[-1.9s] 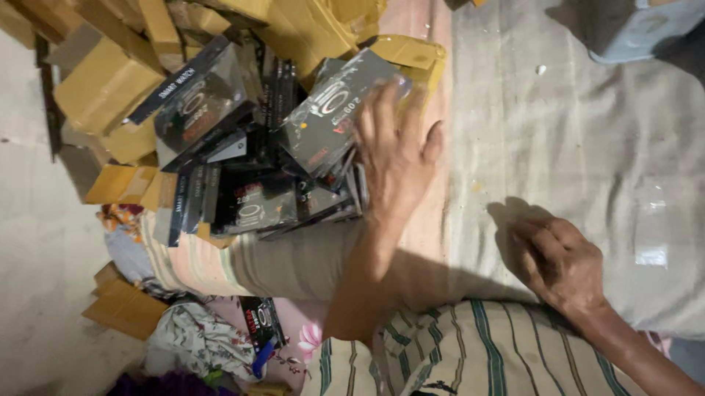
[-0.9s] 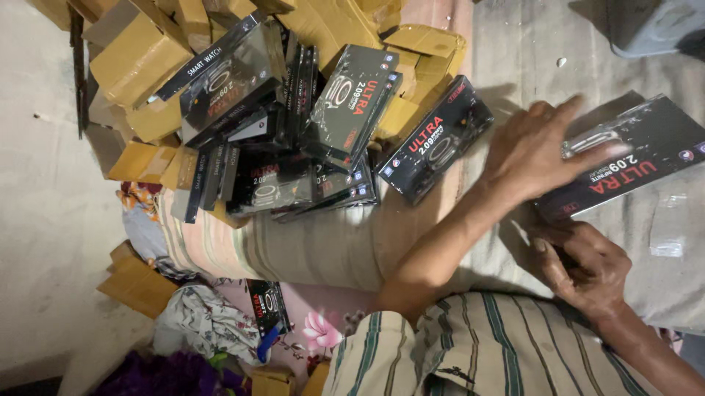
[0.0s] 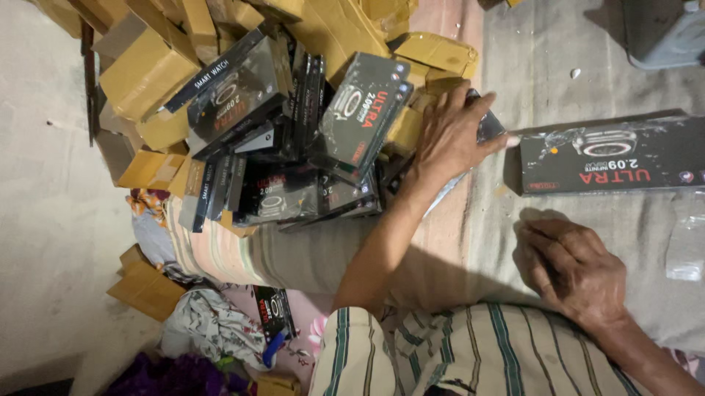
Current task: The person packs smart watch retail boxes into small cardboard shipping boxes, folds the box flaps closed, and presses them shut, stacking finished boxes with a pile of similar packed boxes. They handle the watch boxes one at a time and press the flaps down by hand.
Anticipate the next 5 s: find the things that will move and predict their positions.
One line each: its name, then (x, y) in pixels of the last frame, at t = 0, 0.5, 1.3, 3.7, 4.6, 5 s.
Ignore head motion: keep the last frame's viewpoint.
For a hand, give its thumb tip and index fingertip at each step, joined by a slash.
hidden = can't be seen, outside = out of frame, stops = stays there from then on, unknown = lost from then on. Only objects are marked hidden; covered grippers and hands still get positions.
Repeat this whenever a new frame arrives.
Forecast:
black ULTRA smart watch box: (611, 157) (611, 157) (611, 157) outside (650, 216) (598, 219)
small yellow-brown cardboard shipping box: hidden hidden (463, 20) (597, 193) (656, 218) (653, 213)
left hand: (510, 141)/(496, 85) outside (473, 90)/(397, 8) (556, 196)/(525, 129) (547, 151)/(545, 146) (527, 166)/(515, 166)
right hand: (530, 252)/(524, 229) (529, 246)/(524, 225) (537, 259)/(532, 237) (658, 298)/outside (598, 275)/outside (593, 258)/(612, 168)

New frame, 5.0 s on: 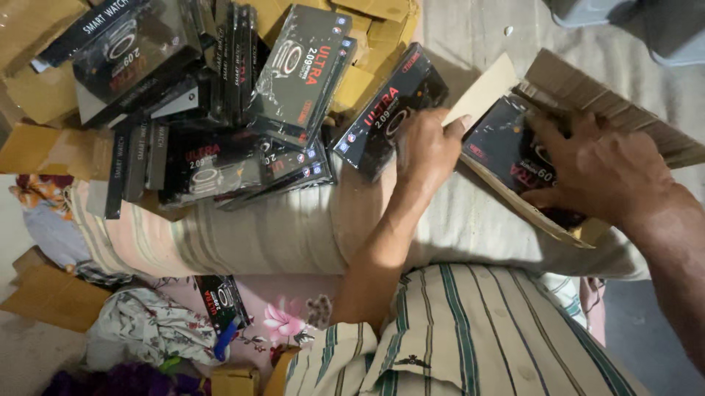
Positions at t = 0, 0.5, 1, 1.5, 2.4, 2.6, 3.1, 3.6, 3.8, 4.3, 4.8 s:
black ULTRA smart watch box: (529, 156) (537, 154) (597, 139) (597, 139) hidden hidden hidden hidden hidden hidden hidden
small yellow-brown cardboard shipping box: (567, 160) (573, 162) (570, 167) (563, 166) (503, 140) stops
strip of brown packing tape: hidden hidden hidden hidden hidden hidden outside outside outside outside (603, 18)
left hand: (466, 117)/(454, 119) (477, 136)/(464, 139) (515, 190)/(498, 158) (535, 148)/(524, 81) (493, 157)/(469, 124) (526, 126)/(514, 106) (599, 4)/outside (583, 12)/outside outside outside (588, 11)/(573, 23)
right hand: (523, 200)/(537, 116) (540, 198)/(549, 122) (626, 209)/(644, 182) (604, 184)/(684, 155) (575, 154)/(568, 114) (646, 78)/(642, 56) outside outside outside outside (612, 19)/(645, 4)

